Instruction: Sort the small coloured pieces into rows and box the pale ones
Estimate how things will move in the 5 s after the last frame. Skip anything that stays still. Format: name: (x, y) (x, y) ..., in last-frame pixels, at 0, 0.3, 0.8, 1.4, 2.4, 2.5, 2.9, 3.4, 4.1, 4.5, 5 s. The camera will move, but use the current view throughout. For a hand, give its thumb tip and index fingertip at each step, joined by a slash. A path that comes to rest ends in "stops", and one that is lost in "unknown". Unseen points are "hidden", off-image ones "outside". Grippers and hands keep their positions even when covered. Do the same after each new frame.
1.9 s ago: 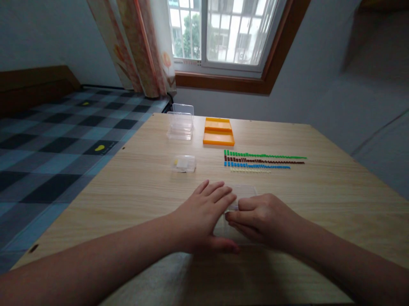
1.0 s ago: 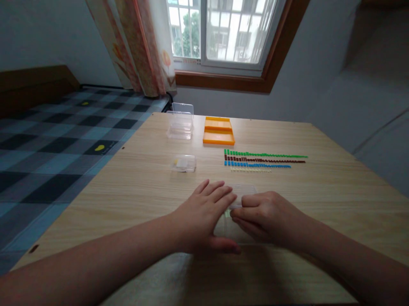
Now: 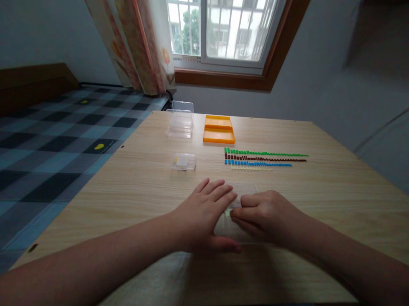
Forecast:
small pale yellow piece: (233, 167) (233, 167) (233, 167) (233, 167) (233, 167) (233, 167) (233, 167) (233, 167) (232, 168) (232, 174) (239, 178)
right hand: (238, 216)/(243, 224) (239, 216)/(245, 224) (238, 215)/(244, 223) (237, 225)/(242, 230) (238, 216)/(243, 224) (238, 216)/(243, 224) (237, 215)/(246, 224) (240, 216)/(240, 223) (244, 171)/(231, 167) (246, 173)/(232, 173) (243, 179)/(240, 179)

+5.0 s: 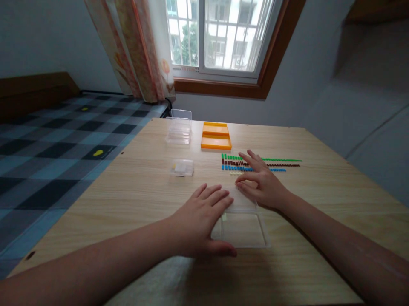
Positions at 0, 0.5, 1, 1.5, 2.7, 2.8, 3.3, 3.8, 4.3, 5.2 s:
small pale yellow piece: (236, 183) (238, 182) (243, 184) (231, 228) (227, 219) stops
right hand: (240, 184)/(238, 185) (241, 183)/(239, 185) (245, 183)/(244, 185) (235, 225)/(239, 232) (235, 230)/(235, 234) (236, 231)/(236, 236) (232, 233)/(242, 239) (233, 233)/(242, 239) (232, 231)/(240, 238) (237, 222)/(242, 232)

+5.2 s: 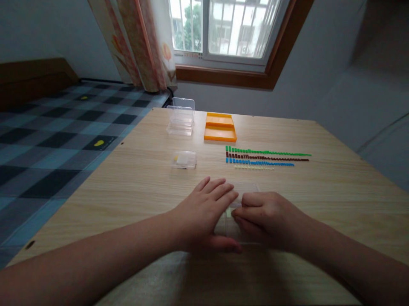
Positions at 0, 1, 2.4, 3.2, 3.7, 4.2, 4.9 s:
small pale yellow piece: (235, 167) (235, 167) (235, 167) (235, 172) (237, 174) (241, 175) (237, 219)
right hand: (241, 217)/(245, 227) (240, 217)/(246, 226) (251, 200)/(246, 203) (247, 169)/(234, 171) (241, 173)/(238, 174) (246, 176)/(243, 179) (247, 216)/(242, 219)

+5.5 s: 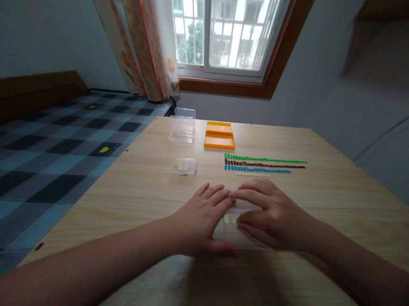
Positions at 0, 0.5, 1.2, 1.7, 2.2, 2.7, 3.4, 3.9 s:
small pale yellow piece: (237, 224) (234, 223) (232, 219) (231, 219) stops
right hand: (242, 224)/(244, 225) (240, 226)/(243, 229) (241, 224)/(244, 233) (240, 225)/(249, 235) (239, 225)/(250, 236) (243, 219)/(246, 229) (248, 176)/(238, 173) (243, 180)/(238, 179)

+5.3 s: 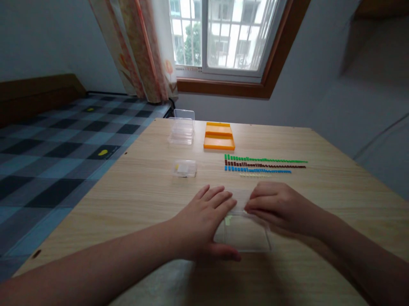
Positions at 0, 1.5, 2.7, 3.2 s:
small pale yellow piece: (244, 211) (236, 222) stops
right hand: (250, 210)/(247, 213) (247, 225)/(242, 229) (243, 225)/(241, 229) (245, 228)/(242, 233)

